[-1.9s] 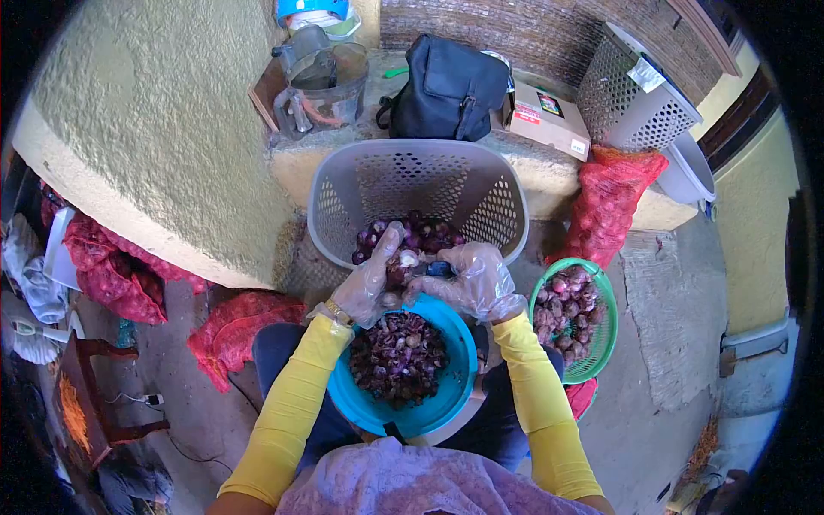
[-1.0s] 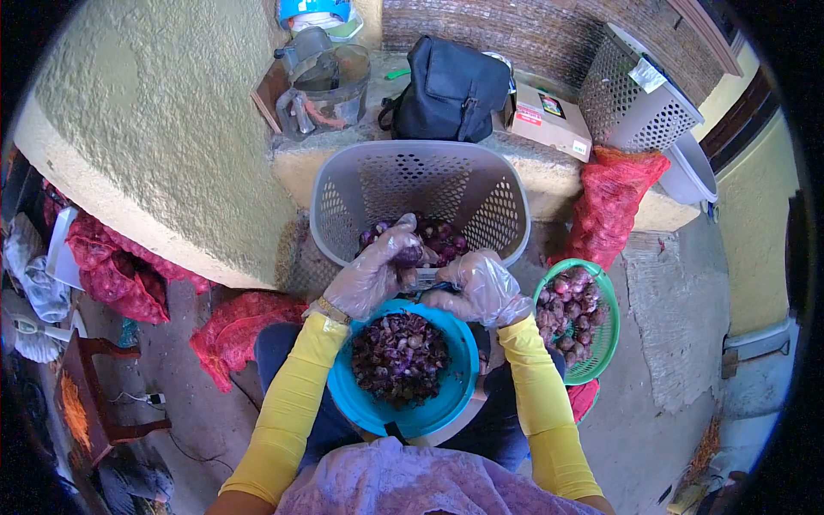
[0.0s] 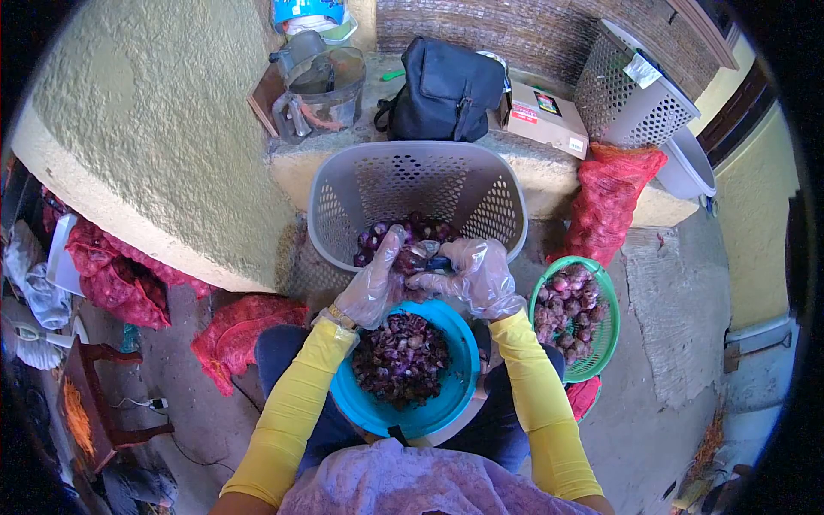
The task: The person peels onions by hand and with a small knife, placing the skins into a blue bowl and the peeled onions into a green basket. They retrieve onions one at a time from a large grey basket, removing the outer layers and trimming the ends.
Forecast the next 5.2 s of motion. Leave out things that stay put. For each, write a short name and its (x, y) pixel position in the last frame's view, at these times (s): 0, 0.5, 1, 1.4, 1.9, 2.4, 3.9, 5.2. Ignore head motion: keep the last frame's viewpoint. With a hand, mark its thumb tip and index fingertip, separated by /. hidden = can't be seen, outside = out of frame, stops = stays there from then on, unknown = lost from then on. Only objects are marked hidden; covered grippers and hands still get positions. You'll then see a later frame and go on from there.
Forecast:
small blue-handled knife: (435, 264) (433, 263) (424, 290) (440, 264) (430, 271) (431, 270) (430, 274) (444, 252)
left hand: (395, 232)/(430, 239) (393, 233)/(428, 239) (382, 228)/(418, 230) (384, 230)/(421, 240) (388, 229)/(427, 246) (387, 232)/(423, 242) (383, 231)/(418, 246) (424, 280)/(417, 238)
right hand: (414, 285)/(428, 251) (415, 282)/(423, 251) (408, 312)/(438, 285) (420, 289)/(445, 265) (410, 292)/(417, 257) (411, 293)/(417, 255) (411, 294)/(425, 272) (431, 264)/(427, 252)

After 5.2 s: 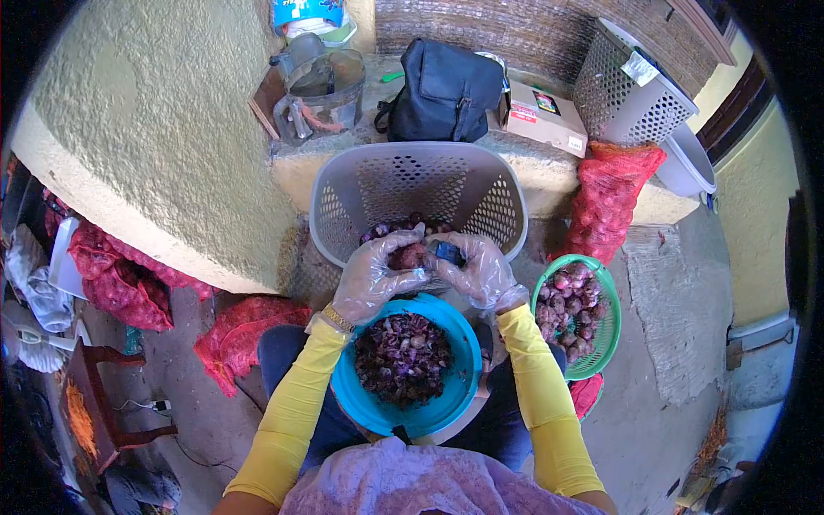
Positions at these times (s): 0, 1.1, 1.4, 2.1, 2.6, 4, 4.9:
red onion: (407, 256) (398, 235) (397, 235) (390, 241) stops
small blue-handled knife: (444, 251) (454, 220) (454, 218) (425, 261) stops
left hand: (425, 279)/(418, 237) (406, 252)/(399, 211) (402, 251)/(393, 202) (399, 262)/(389, 215) stops
right hand: (432, 263)/(428, 251) (453, 226)/(437, 220) (456, 231)/(439, 215) (435, 274)/(416, 237) stops

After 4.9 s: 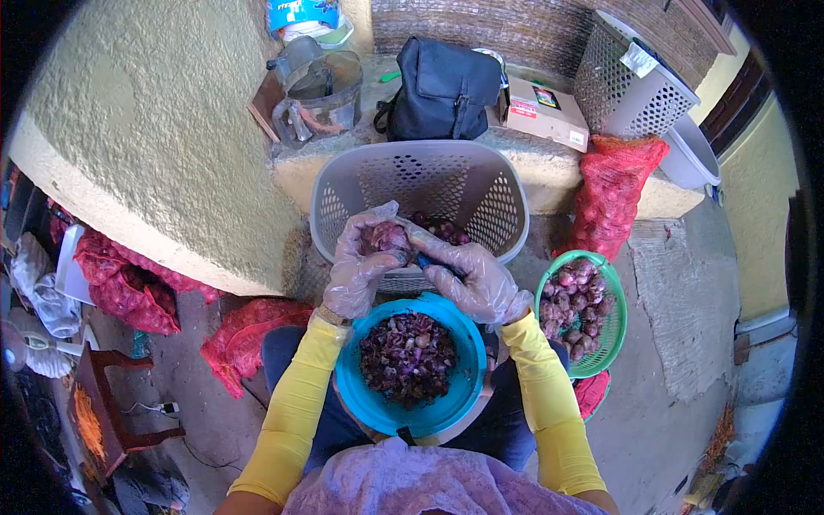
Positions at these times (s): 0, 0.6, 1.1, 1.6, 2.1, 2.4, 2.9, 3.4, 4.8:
red onion: (385, 241) (385, 241) (385, 241) (386, 240) (390, 231) (387, 230) (379, 231) (374, 225) (419, 264)
small blue-handled knife: (420, 259) (420, 259) (420, 259) (420, 255) hidden hidden hidden (440, 317) (451, 262)
left hand: (398, 263)/(384, 217) (400, 264)/(385, 217) (401, 263)/(384, 217) (400, 262)/(384, 218) (392, 246)/(386, 201) (381, 234)/(387, 201) (388, 238)/(381, 200) (375, 236)/(368, 198) (413, 264)/(438, 247)
right hand: (429, 276)/(413, 237) (429, 273)/(412, 237) (431, 274)/(414, 239) (431, 269)/(414, 236) (442, 242)/(421, 222) (450, 232)/(430, 213) (467, 224)/(449, 204) (430, 328)/(419, 317) (422, 291)/(443, 263)

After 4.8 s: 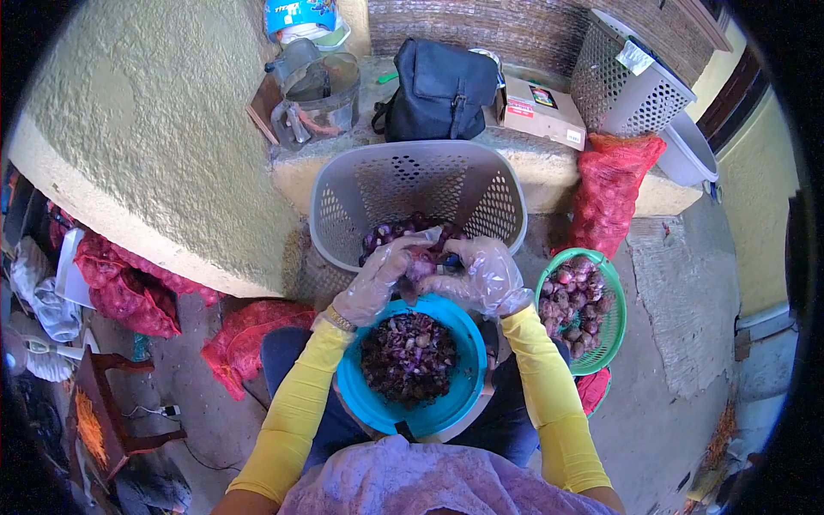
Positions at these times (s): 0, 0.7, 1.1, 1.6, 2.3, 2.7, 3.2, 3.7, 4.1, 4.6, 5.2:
red onion: (418, 263) (415, 266) (412, 271) (410, 269) (410, 270) (411, 269) (410, 269) (407, 267) (404, 265) (398, 258) (397, 260)
small blue-handled knife: (449, 260) (441, 264) (439, 265) (440, 265) (437, 268) (437, 269) (437, 269) (433, 274) (430, 281) (425, 307) (427, 300)
left hand: (412, 262)/(437, 246) (398, 254)/(425, 253) (395, 250)/(425, 253) (391, 243)/(423, 253) (389, 241)/(422, 259) (387, 239)/(423, 258) (389, 240)/(422, 255) (389, 238)/(422, 251) (384, 233)/(419, 252) (374, 225)/(415, 248) (374, 227)/(415, 245)
right hand: (421, 289)/(442, 262) (416, 293)/(419, 248) (416, 278)/(414, 248) (418, 275)/(415, 251) (412, 301)/(417, 253) (410, 299)/(425, 261) (411, 295)/(410, 252) (410, 285)/(407, 246) (409, 292)/(431, 280) (412, 328)/(426, 303) (416, 329)/(443, 302)

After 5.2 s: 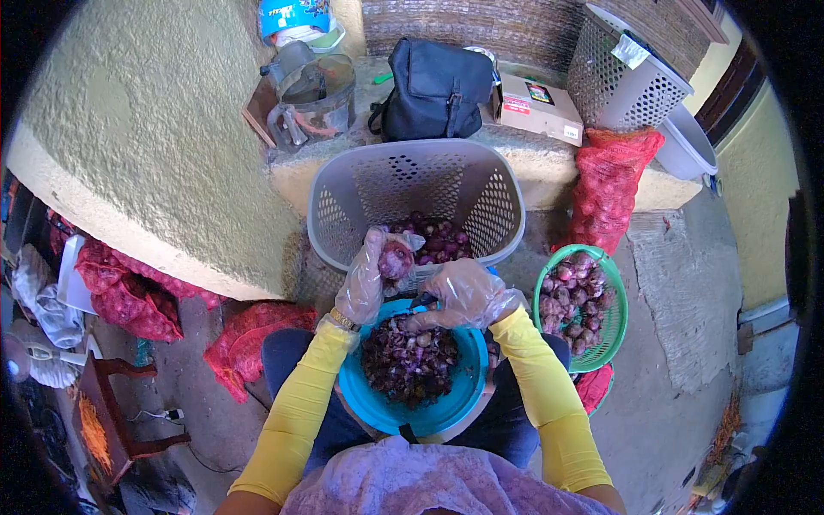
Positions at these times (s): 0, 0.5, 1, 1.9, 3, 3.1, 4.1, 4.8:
red onion: (394, 260) (395, 261) (399, 261) (401, 260) (390, 236) (390, 237) (372, 245) (387, 249)
small blue-handled knife: (425, 300) (446, 275) (440, 265) (437, 259) (421, 296) (421, 298) hidden hidden
left hand: (370, 227)/(411, 244) (373, 230)/(410, 248) (377, 231)/(414, 244) (419, 270)/(411, 245) (388, 242)/(389, 214) (386, 239)/(393, 215) (343, 218)/(385, 216) (360, 223)/(395, 219)
right hand: (414, 329)/(441, 301) (427, 309)/(449, 277) (426, 278)/(427, 270) (425, 275)/(422, 258) (420, 308)/(415, 293) (421, 312)/(415, 294) (423, 268)/(420, 259) (426, 251)/(416, 222)

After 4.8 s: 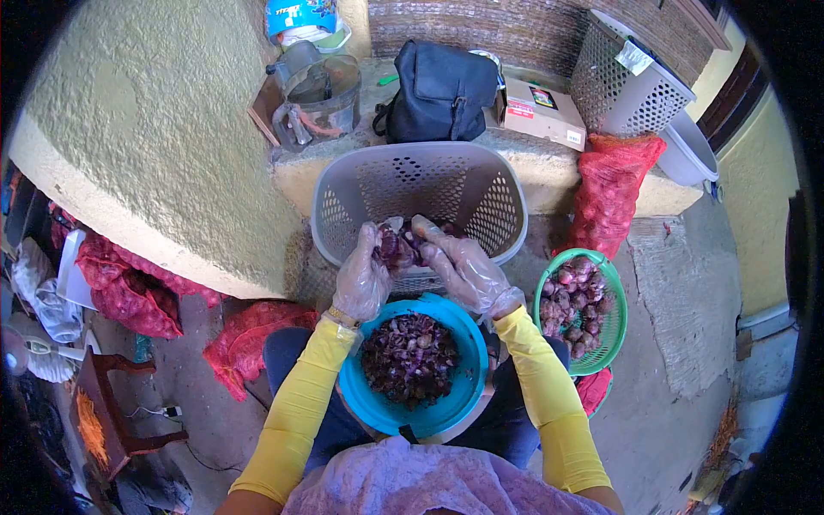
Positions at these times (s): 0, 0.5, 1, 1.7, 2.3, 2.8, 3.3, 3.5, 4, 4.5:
red onion: (391, 250) (397, 250) (397, 250) (398, 250) (397, 249) (398, 249) (398, 245) (397, 243) (376, 236) (371, 264)
left hand: (365, 224)/(400, 220) (373, 227)/(409, 220) (372, 228)/(409, 219) (373, 226)/(410, 226) (377, 232)/(407, 223) (375, 230)/(403, 220) (406, 257)/(400, 225) (409, 260)/(401, 216) (381, 239)/(377, 209) (385, 278)/(375, 241)
right hand: (430, 252)/(421, 224) (420, 260)/(410, 227) (419, 258)/(407, 228) (420, 261)/(408, 227) (422, 258)/(407, 229) (426, 250)/(408, 232) (436, 234)/(416, 217) (445, 230)/(425, 218) (421, 319)/(416, 308) (419, 339)/(418, 329)

